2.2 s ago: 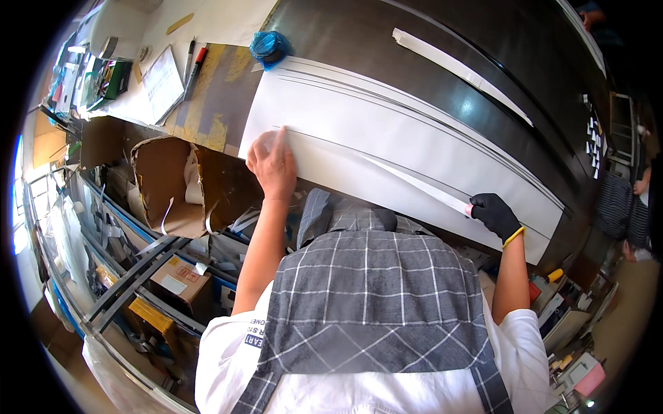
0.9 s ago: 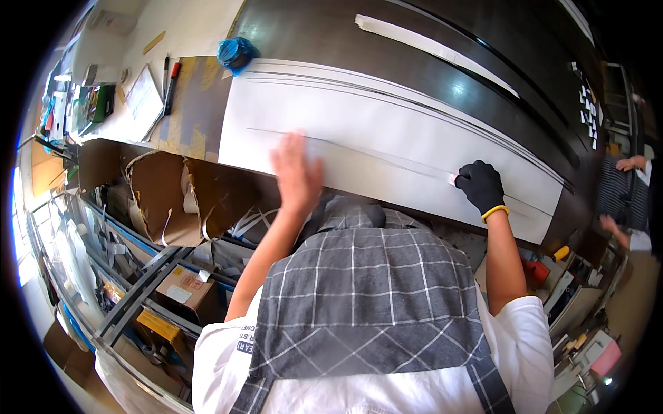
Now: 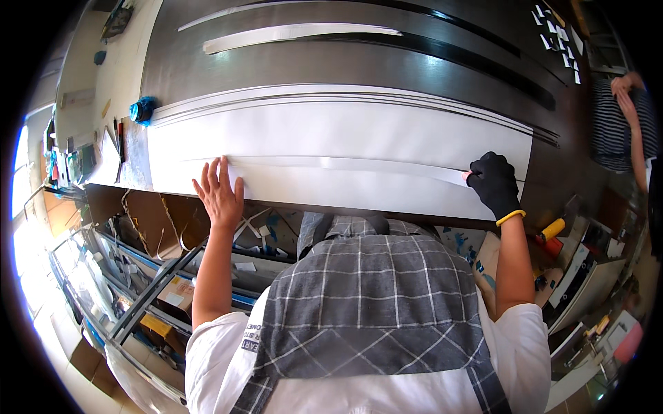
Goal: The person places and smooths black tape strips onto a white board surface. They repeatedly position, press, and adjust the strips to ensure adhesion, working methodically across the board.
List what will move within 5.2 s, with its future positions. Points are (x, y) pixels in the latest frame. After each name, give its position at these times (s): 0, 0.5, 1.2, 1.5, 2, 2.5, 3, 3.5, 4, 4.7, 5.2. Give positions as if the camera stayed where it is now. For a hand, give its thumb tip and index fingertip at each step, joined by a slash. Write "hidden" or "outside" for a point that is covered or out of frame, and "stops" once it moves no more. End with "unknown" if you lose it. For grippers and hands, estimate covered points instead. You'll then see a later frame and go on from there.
tapered black tape strip: (326, 162) (339, 164) (351, 165) (351, 164) (348, 151) stops
white backing paper strip: (326, 162) (336, 164) (344, 165) (344, 164) (339, 155) stops
left hand: (239, 179)/(224, 158) (315, 184)/(303, 151) (327, 186)/(316, 153) (326, 185)/(317, 153) (328, 187)/(316, 154) (281, 177)/(258, 152) (286, 179)/(269, 149) (432, 192)/(448, 180) (453, 181)/(475, 172) stops
right hand: (466, 175)/(474, 175) (465, 173)/(474, 173) (488, 176)/(497, 180) (486, 175)/(497, 180) (471, 195)/(499, 171) (322, 210)/(332, 162) (349, 186)/(376, 148) (495, 178)/(513, 174) (488, 186)/(506, 179) (476, 189)/(494, 180) (451, 198)/(475, 185)

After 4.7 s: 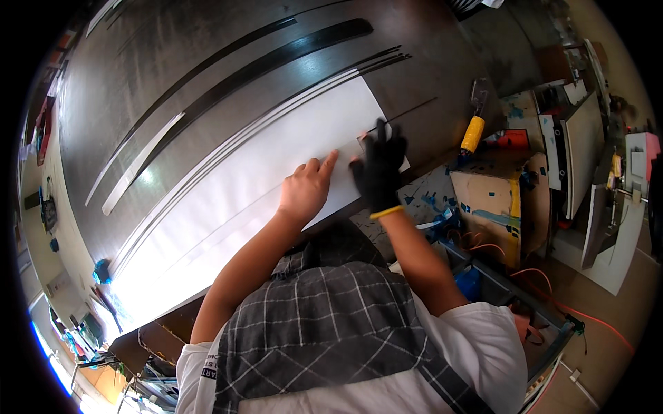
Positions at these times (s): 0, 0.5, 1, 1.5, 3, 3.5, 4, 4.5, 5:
white backing paper strip: (254, 209) (254, 209) (253, 212) (259, 209) (173, 346) (171, 326) (179, 335) (179, 335) hidden
small iron with yellow handle: (477, 117) (477, 117) (477, 117) (477, 117) (461, 181) (219, 274) (172, 291) (196, 276) (377, 177)
left hand: (320, 179)/(334, 153) (321, 176)/(332, 154) (321, 176)/(333, 152) (324, 181)/(337, 161) (166, 339)/(164, 337) (178, 331)/(170, 333) (214, 334)/(209, 332) (217, 323)/(213, 319) (219, 295)/(219, 293)
right hand: (351, 167)/(359, 147) (332, 195)/(339, 169) (360, 140)/(365, 138) (343, 177)/(349, 170) (469, 172)/(465, 173) (249, 289)/(253, 279) (199, 302)/(195, 282) (228, 288)/(229, 274) (377, 205)/(392, 194)

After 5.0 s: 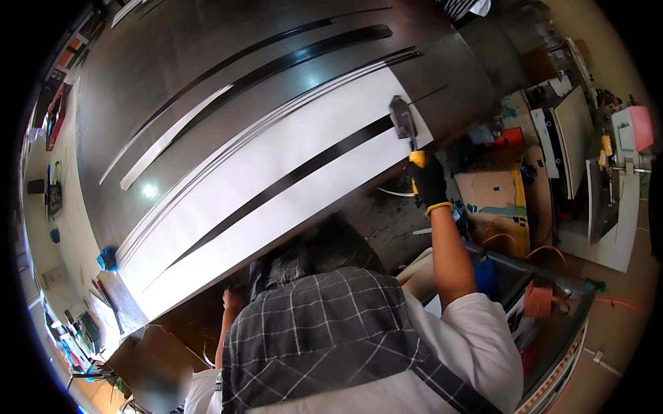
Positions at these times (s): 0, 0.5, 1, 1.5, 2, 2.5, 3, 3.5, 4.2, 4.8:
tapered black tape strip: (278, 187) (278, 187) (261, 208) (241, 180) (262, 197) (271, 197) (272, 198) (273, 195) stops
thin black rod: (309, 161) (309, 161) (299, 186) (280, 155) (303, 174) (304, 178) (302, 180) (306, 176) stops
small iron with yellow handle: (408, 132) (437, 119) (460, 108) stops
left hand: (243, 289)/(242, 289) (281, 295)/(277, 295) (326, 254)/(319, 259) (336, 253)/(328, 258) (326, 258)/(322, 261) (230, 230)/(225, 231) (203, 243)/(200, 247) (167, 269)/(167, 275) (227, 249)/(212, 236) (227, 247)/(212, 235)
right hand: (406, 162)/(415, 157) (437, 106)/(444, 92) (414, 104)/(415, 98) (399, 89)/(399, 86) (420, 104)/(422, 100) (336, 169)/(332, 157) (261, 217)/(261, 205) (391, 116)/(395, 115) (339, 163)/(335, 150) (339, 162)/(334, 148)

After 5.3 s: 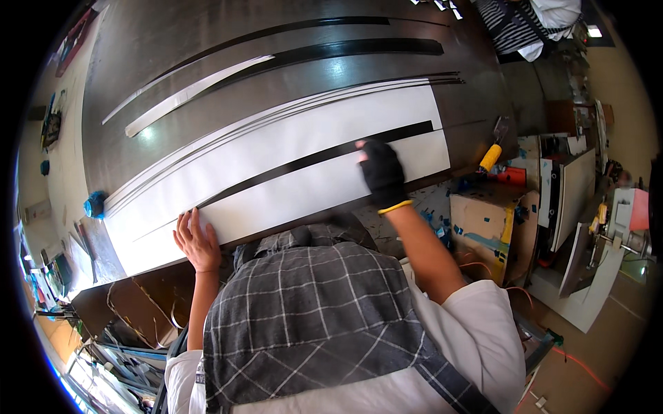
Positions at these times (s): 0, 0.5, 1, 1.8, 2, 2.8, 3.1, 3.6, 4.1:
left hand: (207, 225)/(194, 209) (204, 227)/(192, 211) (200, 231)/(189, 214) (215, 226)/(202, 206) (217, 224)/(202, 202) (236, 220)/(222, 197) (241, 213)/(224, 192) (223, 229)/(202, 206) (223, 228)/(201, 205)
right hand: (363, 158)/(361, 145) (394, 152)/(390, 141) (423, 145)/(420, 134) (319, 175)/(316, 164) (286, 190)/(284, 179) (170, 233)/(171, 228) (145, 251)/(147, 243) (222, 200)/(213, 190) (257, 205)/(249, 184)

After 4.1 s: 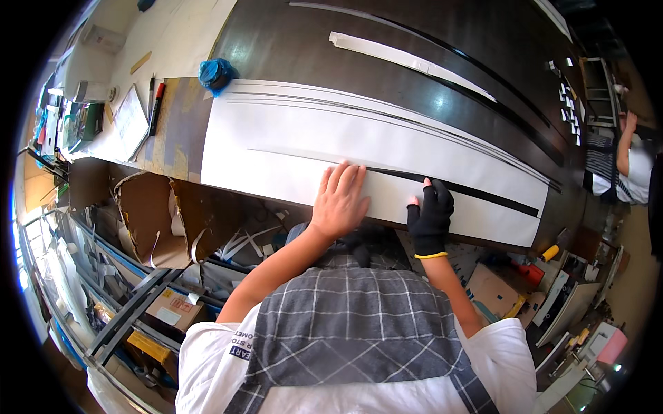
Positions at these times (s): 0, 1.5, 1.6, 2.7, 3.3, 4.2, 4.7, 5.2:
tapered black tape strip: (399, 174) (399, 174) (399, 174) (435, 131) (425, 59) (450, 56) stops
thin black rod: (432, 186) (432, 186) (432, 186) (458, 146) (451, 76) (468, 68) stops
thin black rod: hidden hidden hidden (509, 162) (509, 162) (518, 162) (543, 160) (473, 188)
left hand: (366, 201)/(363, 166) (361, 191)/(365, 167) (358, 189)/(362, 167) (412, 200)/(405, 190) (413, 208)/(409, 197) (405, 206)/(397, 194) (411, 203)/(406, 192) (417, 199)/(413, 185)
right hand: (413, 200)/(424, 180) (449, 201)/(460, 191) (458, 203)/(468, 194) (562, 187)/(565, 188) (546, 117)/(547, 116) (542, 180)/(541, 179) (565, 184)/(567, 183) (537, 207)/(536, 207)

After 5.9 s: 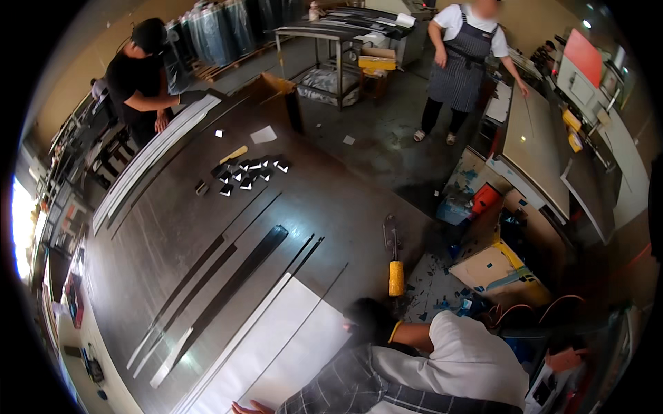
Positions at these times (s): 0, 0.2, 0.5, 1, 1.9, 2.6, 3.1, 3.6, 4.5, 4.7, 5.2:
tapered black tape strip: hidden hidden hidden hidden (210, 306) (207, 311) (217, 313) (218, 316) (205, 335) (192, 353) (211, 409)
left hand: (250, 393)/(231, 397) (245, 396)/(233, 401) (242, 397)/(233, 401) (250, 403)/(240, 406) (237, 394)/(228, 395) (215, 326)/(202, 320) (223, 334)/(209, 328) (223, 328)/(216, 329) (234, 333)/(227, 330) (215, 356)/(218, 344) outside
right hand: (345, 323)/(348, 316) (345, 328)/(350, 324) (342, 329)/(348, 324) (345, 329)/(350, 322) (296, 242)/(299, 251) (283, 242)/(282, 229) (291, 225)/(293, 223) (292, 224)/(295, 233) (270, 226)/(276, 227) (263, 231)/(270, 223) (342, 272)/(348, 276)

